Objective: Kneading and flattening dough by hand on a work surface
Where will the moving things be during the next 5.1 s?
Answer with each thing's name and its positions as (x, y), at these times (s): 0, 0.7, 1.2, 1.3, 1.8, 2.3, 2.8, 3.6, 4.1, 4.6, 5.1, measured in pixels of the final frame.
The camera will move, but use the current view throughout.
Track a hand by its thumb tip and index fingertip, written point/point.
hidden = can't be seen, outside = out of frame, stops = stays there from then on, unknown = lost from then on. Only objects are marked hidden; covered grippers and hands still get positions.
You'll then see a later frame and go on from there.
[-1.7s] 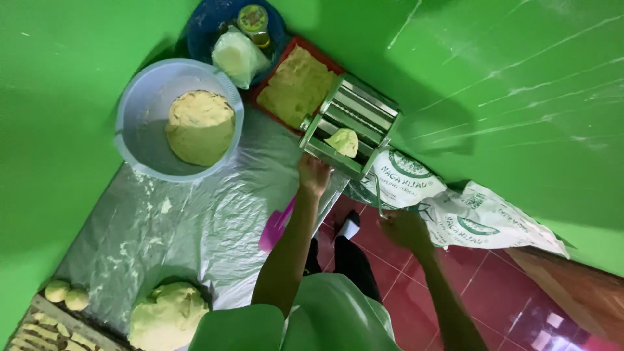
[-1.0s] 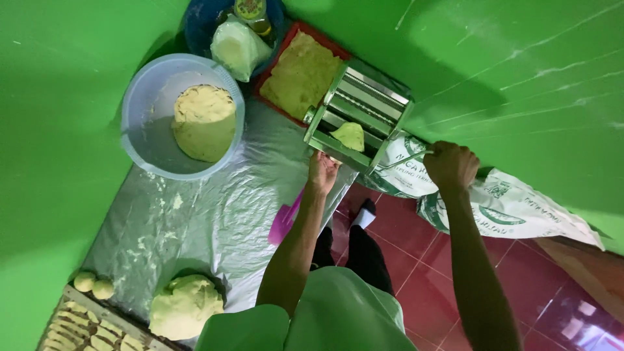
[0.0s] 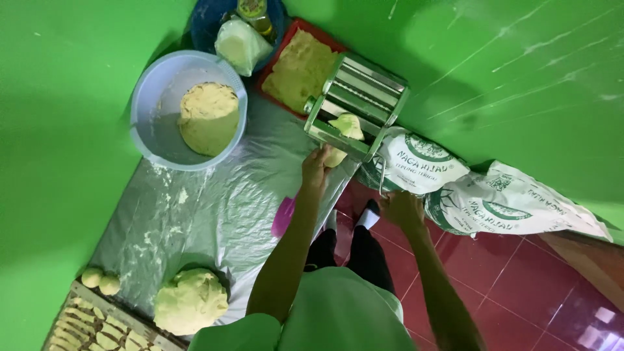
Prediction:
flat pale yellow dough sheet: (344, 131) (330, 161) (337, 162) (339, 161) (341, 155) (330, 164) (333, 162) (334, 162) (331, 159) (331, 157) (337, 166)
metal crank with orange grip: (381, 190) (411, 150) (399, 158) (397, 166) (393, 188) (410, 154) (397, 148) (399, 179) (413, 129) (389, 154) (392, 184)
left hand: (326, 146)/(328, 148) (317, 159)/(319, 159) (323, 164)/(325, 163) (325, 165)/(327, 166) (323, 164)/(325, 161) (314, 177)/(313, 178) (314, 173)/(314, 170) (318, 178)/(315, 177) (320, 171)/(318, 170) (318, 169)/(317, 167) (318, 182)/(318, 182)
right hand: (384, 202)/(389, 204) (421, 151)/(423, 153) (406, 158)/(411, 164) (402, 167)/(409, 173) (393, 203)/(398, 196) (419, 157)/(421, 158) (398, 148)/(411, 153) (400, 192)/(409, 191) (421, 132)/(429, 133) (386, 159)/(398, 163) (391, 194)/(404, 199)

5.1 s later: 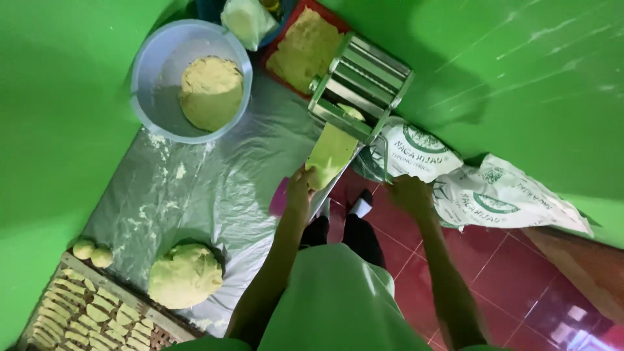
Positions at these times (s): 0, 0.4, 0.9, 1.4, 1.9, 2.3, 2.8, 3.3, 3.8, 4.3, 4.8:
flat pale yellow dough sheet: (332, 152) (326, 149) (325, 152) (334, 151) (329, 164) (332, 164) (345, 156) (350, 154) (359, 152) (343, 179) (294, 193)
metal crank with orange grip: (386, 174) (421, 135) (405, 125) (386, 172) (415, 161) (417, 132) (402, 162) (450, 126) (466, 94) stops
left hand: (312, 167)/(312, 167) (305, 164)/(305, 168) (303, 169)/(303, 172) (316, 167)/(316, 171) (311, 181)/(310, 180) (314, 179)/(314, 180) (325, 174)/(320, 178) (326, 172)/(324, 174) (343, 170)/(337, 171) (321, 209)/(323, 211) (279, 237)/(279, 234)
right hand: (384, 184)/(397, 190) (427, 144)/(436, 146) (412, 127)/(417, 133) (385, 181)/(394, 183) (417, 167)/(423, 171) (425, 133)/(428, 135) (396, 170)/(404, 176) (450, 131)/(463, 141) (435, 141)/(444, 128) (374, 129)/(355, 144) (301, 144)/(297, 146)

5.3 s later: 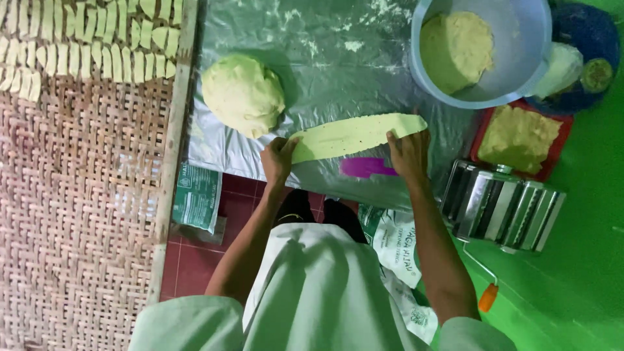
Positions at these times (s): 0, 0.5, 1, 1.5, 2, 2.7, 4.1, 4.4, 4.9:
flat pale yellow dough sheet: (356, 136) (352, 137) (356, 135) (363, 134) (366, 135) (374, 133) (373, 126) stops
purple plastic spatula: (372, 168) (372, 168) (372, 168) (372, 168) (372, 168) (372, 168) (382, 172) (327, 156) (298, 163)
left hand: (297, 142)/(291, 143) (300, 145)/(292, 146) (301, 154)/(291, 153) (360, 168)/(355, 150) (363, 178)/(360, 157) (382, 157)/(364, 134) (336, 158)/(329, 143) (304, 159)/(299, 151) (294, 159)/(283, 154)
right hand: (384, 133)/(394, 119) (412, 127)/(422, 115) (413, 126)/(425, 113) (428, 124)/(430, 111) (437, 122)/(438, 122) (404, 144)/(422, 119) (381, 194)/(391, 179) (334, 177)/(334, 180) (303, 188)/(307, 177)

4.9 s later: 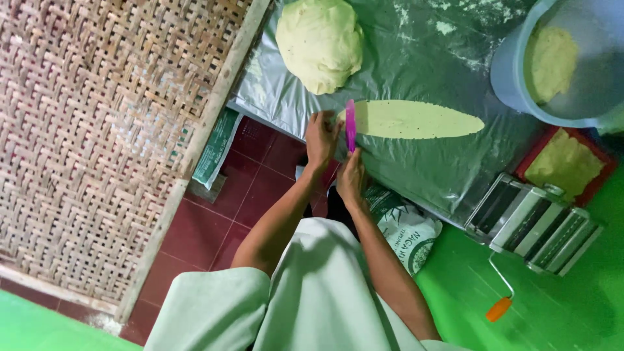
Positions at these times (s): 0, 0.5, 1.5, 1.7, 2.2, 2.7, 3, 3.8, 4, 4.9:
purple plastic spatula: (351, 128) (350, 128) (342, 118) (345, 123) (346, 114) (349, 108) (351, 129) (363, 120) stops
left hand: (343, 124)/(333, 115) (340, 123)/(331, 115) (340, 121)/(327, 115) (339, 121)/(328, 115) (338, 123)/(329, 118) (337, 122)/(328, 118) (340, 122)/(329, 119) (345, 122)/(344, 107) (349, 125)/(346, 104) (356, 126)/(352, 100)
right hand: (346, 156)/(354, 145) (345, 156)/(351, 147) (348, 142)/(347, 150) (348, 148)/(349, 154) (349, 136)/(348, 143) (349, 130)/(349, 137) (351, 150)/(350, 155) (360, 140)/(359, 146) stops

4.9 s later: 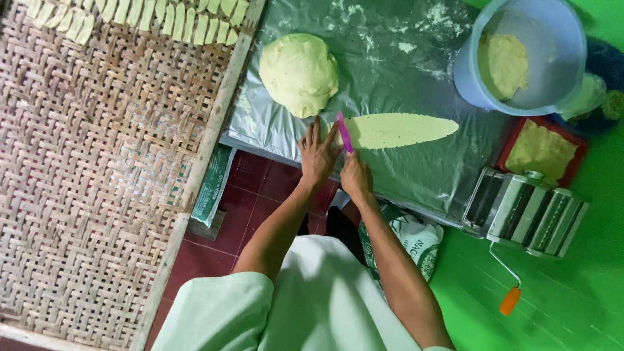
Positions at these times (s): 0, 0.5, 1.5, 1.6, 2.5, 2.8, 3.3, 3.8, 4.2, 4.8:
purple plastic spatula: (345, 135) (345, 136) (349, 152) (349, 151) (352, 155) (347, 143) (345, 132) (355, 160) (353, 136) (351, 132)
right hand: (348, 156)/(350, 161) (349, 157)/(350, 162) (352, 174)/(354, 179) (352, 172)/(354, 178) (354, 177)/(355, 182) (349, 164)/(351, 167) (348, 156)/(350, 158) (358, 180)/(358, 187) (355, 155)/(354, 159) (356, 154)/(357, 155)

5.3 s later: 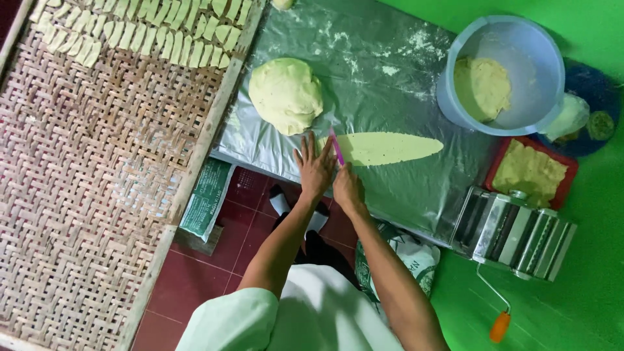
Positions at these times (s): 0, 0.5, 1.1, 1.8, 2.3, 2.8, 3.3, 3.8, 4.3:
purple plastic spatula: (337, 151) (341, 163) (344, 169) (336, 140) (348, 145) (344, 146) (343, 150) (346, 151) (349, 157)
right hand: (342, 171)/(343, 171) (344, 185)/(347, 187) (347, 190)/(349, 193) (340, 159)/(342, 164) (351, 166)/(352, 170) (348, 166)/(350, 171) (347, 168)/(350, 173) (351, 171)/(352, 175) (351, 177)/(353, 181)

